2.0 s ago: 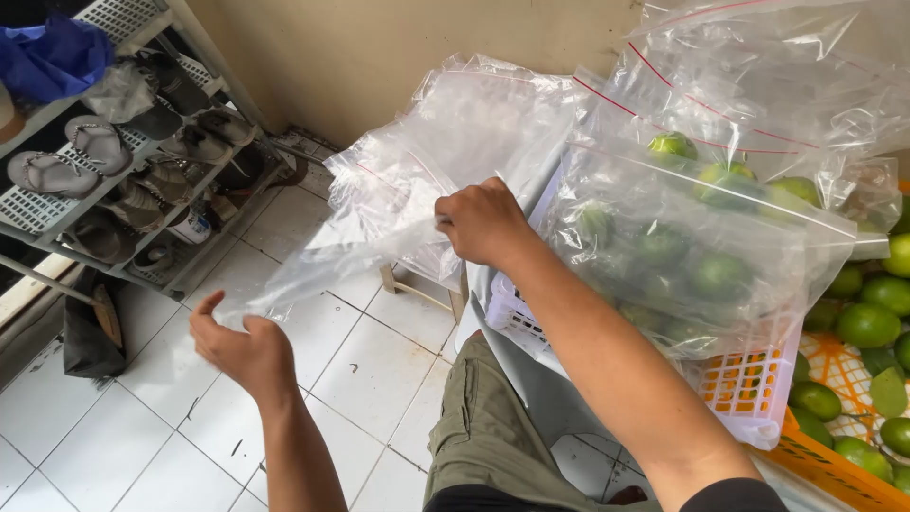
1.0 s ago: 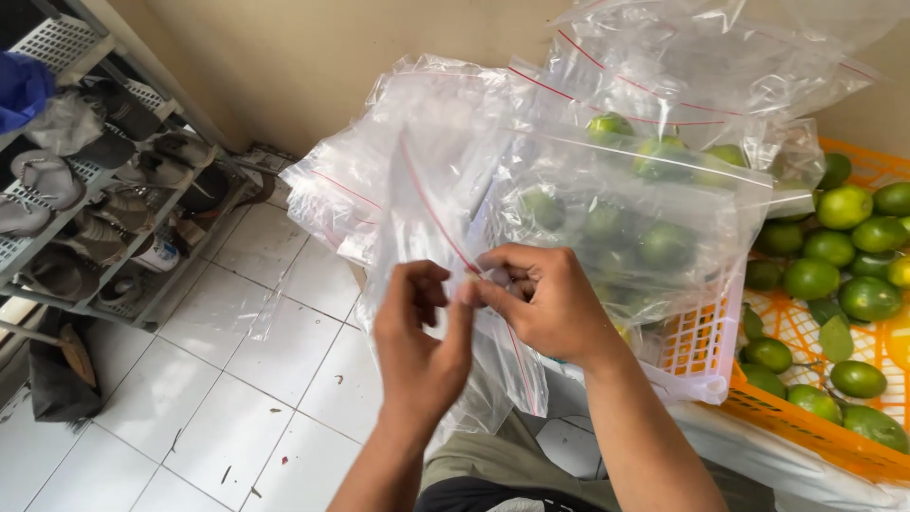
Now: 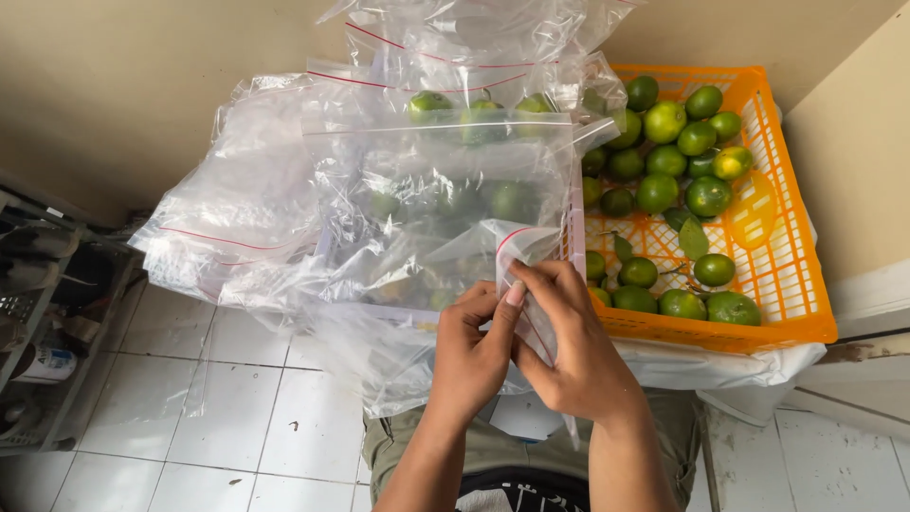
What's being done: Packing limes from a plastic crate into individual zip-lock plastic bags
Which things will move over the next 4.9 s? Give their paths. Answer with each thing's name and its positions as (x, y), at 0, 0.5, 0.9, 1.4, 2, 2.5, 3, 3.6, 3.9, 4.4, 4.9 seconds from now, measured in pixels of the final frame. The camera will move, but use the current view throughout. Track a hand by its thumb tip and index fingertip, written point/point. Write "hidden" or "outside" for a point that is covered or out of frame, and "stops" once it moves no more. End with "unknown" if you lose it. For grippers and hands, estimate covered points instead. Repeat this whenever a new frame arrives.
clear zip-lock bag: (462, 292) (463, 301) (474, 289) (535, 261) (523, 249) (523, 244) (666, 149) (686, 136) (697, 173) (676, 199) (691, 186)
left hand: (521, 290)/(521, 336) (522, 314)/(496, 339) (483, 263)/(496, 268) (461, 206)/(448, 250) (448, 165)/(459, 153) (557, 271)/(507, 261) (633, 121)/(638, 82) (654, 116)/(659, 128) (671, 125)/(656, 151) (698, 160)/(690, 144) (646, 145)/(645, 114)
right hand: (512, 338)/(506, 266) (510, 340)/(501, 279) (529, 291)/(550, 277) (729, 134)/(701, 151) (651, 160)/(642, 194) (697, 159)/(668, 188) (804, 174)/(780, 183) (749, 225)/(880, 110) (755, 181)/(762, 118) (711, 206)/(711, 184) (764, 175)/(779, 183)

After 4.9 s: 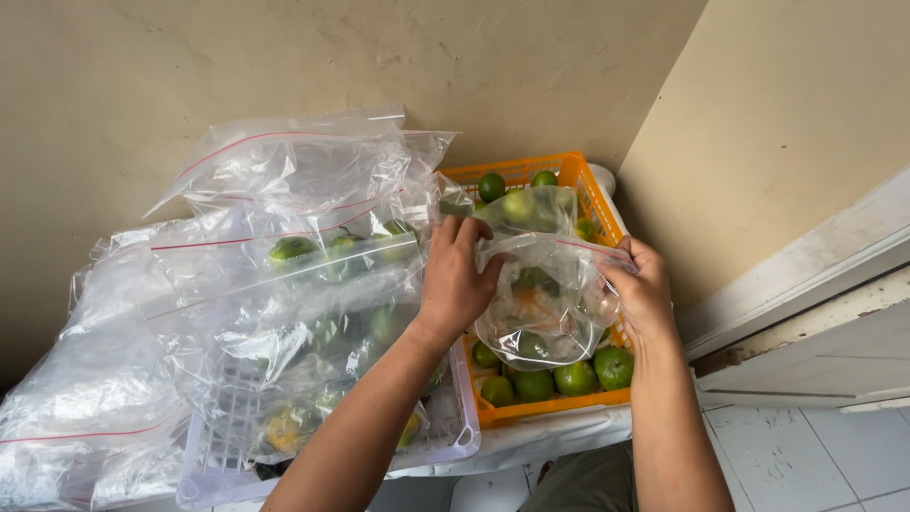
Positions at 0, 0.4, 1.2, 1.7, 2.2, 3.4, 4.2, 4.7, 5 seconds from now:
clear zip-lock bag: (543, 284) (560, 280) (533, 266) (543, 251) (548, 264) (569, 259) (532, 264) (556, 255) (562, 252)
left hand: (496, 260)/(486, 238) (516, 242)/(511, 252) (455, 226)/(462, 236) (485, 231)/(465, 218) (490, 245)/(496, 232) (483, 242)/(491, 250) (438, 221)/(447, 221) (476, 241)/(473, 233) (483, 259)/(486, 235)
right hand: (597, 261)/(610, 266) (613, 260)/(627, 278) (628, 271)/(605, 269) (632, 267)/(667, 255) (634, 268)/(649, 269) (647, 280)/(653, 286) (618, 279)/(619, 290) (648, 272)/(655, 266) (653, 271)/(664, 270)

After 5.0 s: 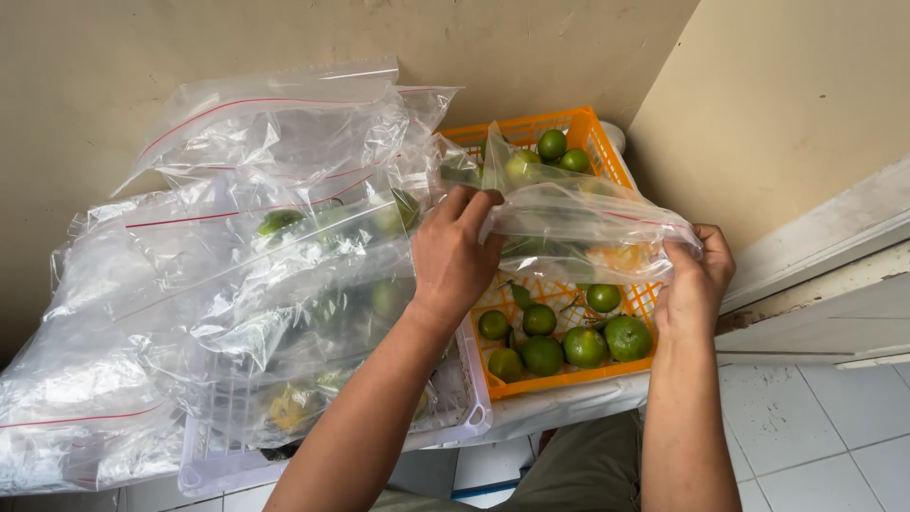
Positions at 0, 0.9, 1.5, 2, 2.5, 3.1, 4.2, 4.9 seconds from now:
clear zip-lock bag: (576, 220) (562, 259) (567, 233) (566, 252) (558, 246) (580, 240) (584, 260) (547, 277)
left hand: (491, 231)/(495, 204) (459, 220)/(476, 211) (488, 204)/(467, 182) (481, 224)/(499, 209) (452, 210)/(476, 195) (496, 238)/(477, 200) (512, 294)/(545, 232) (514, 290)/(529, 273)
right hand: (671, 239)/(683, 237) (661, 255)/(652, 254) (653, 240)/(671, 231) (643, 243)/(640, 233) (653, 258)/(657, 272) (672, 244)/(691, 245) (569, 283)/(552, 271) (543, 312)/(556, 300)

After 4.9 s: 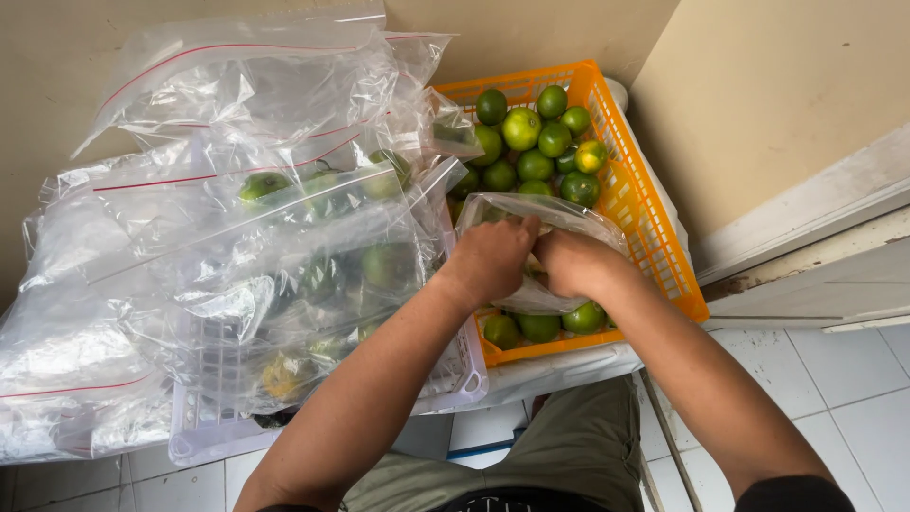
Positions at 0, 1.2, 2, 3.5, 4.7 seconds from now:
green lime: (583, 316) (583, 316) (577, 309) (574, 222) (562, 232)
left hand: (509, 258)/(524, 240) (521, 253)/(521, 239) (543, 312)/(540, 313) (531, 237)/(536, 230) (520, 276)/(498, 255)
right hand: (539, 280)/(551, 268) (539, 260)/(538, 227) (574, 340)/(570, 296) (565, 232)/(573, 198) (568, 233)/(573, 214)

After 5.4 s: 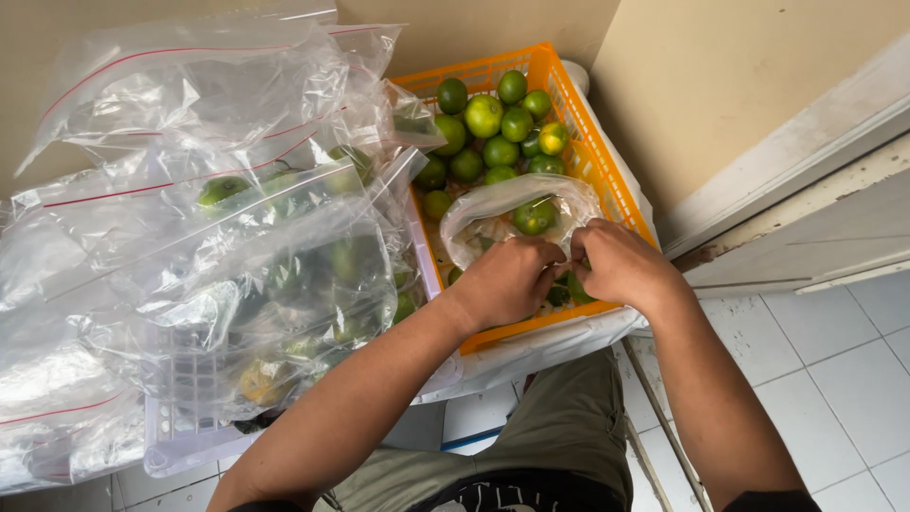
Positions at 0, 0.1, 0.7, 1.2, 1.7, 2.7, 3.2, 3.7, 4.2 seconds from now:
clear zip-lock bag: (519, 218) (519, 218) (519, 218) (519, 218) (519, 218) (496, 217) (496, 217) (503, 216) (503, 213)
large green lime: (579, 286) (579, 286) (573, 280) (571, 265) (552, 238) (498, 223) (493, 224) hidden hidden
left hand: (555, 272)/(561, 270) (557, 282)/(560, 282) (546, 300)/(552, 294) (568, 298)/(554, 244) (555, 276)/(543, 221) (467, 253)/(463, 242) (484, 262)/(461, 217) (511, 245)/(514, 213) (525, 259)/(518, 234)
right hand: (579, 268)/(579, 264) (592, 270)/(596, 272) (566, 310)/(582, 267) (576, 304)/(563, 241) (554, 279)/(549, 209) (516, 241)/(502, 205) (506, 218)/(501, 212) (559, 175)/(556, 168) (550, 198)/(551, 179)

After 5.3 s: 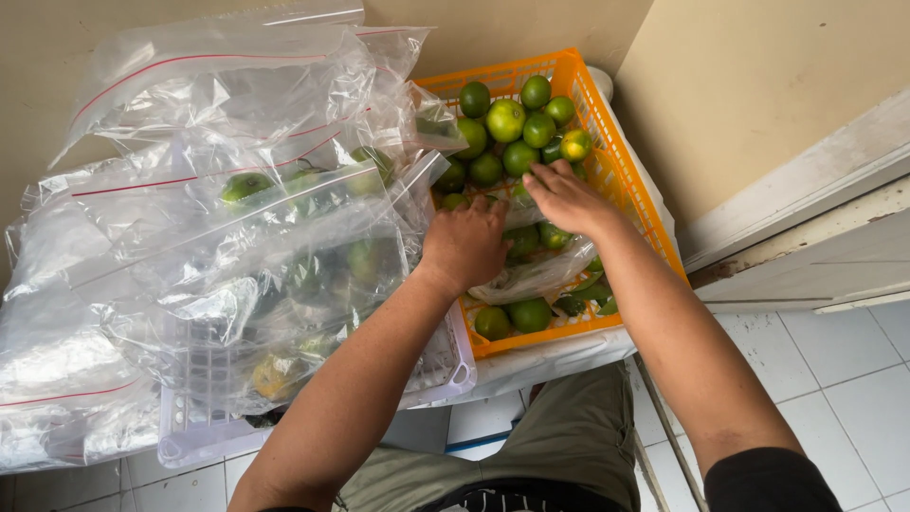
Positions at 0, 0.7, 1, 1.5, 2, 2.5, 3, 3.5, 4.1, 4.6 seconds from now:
clear zip-lock bag: (533, 256) (532, 258) (533, 254) (533, 254) (530, 256) (536, 231) (543, 226) (531, 239) (533, 226) (537, 237)
green lime: hidden (531, 195) (535, 154) (512, 173) (539, 186) (493, 228) hidden hidden (490, 209) hidden
left hand: (503, 246)/(500, 206) (506, 237)/(496, 218) (508, 226)/(499, 165) (506, 178)/(494, 165) (488, 200)/(486, 182) (460, 220)/(473, 198) (476, 218)/(485, 190) (484, 237)/(481, 213) (468, 221)/(480, 179) (498, 213)/(473, 206)
right hand: (525, 179)/(534, 169) (517, 216)/(544, 179) (520, 170)/(545, 134) (530, 164)/(528, 174) (531, 185)/(524, 174) (479, 242)/(479, 214) (501, 246)/(491, 216) (538, 217)/(525, 215) (569, 200)/(589, 205) (597, 239)/(597, 209)

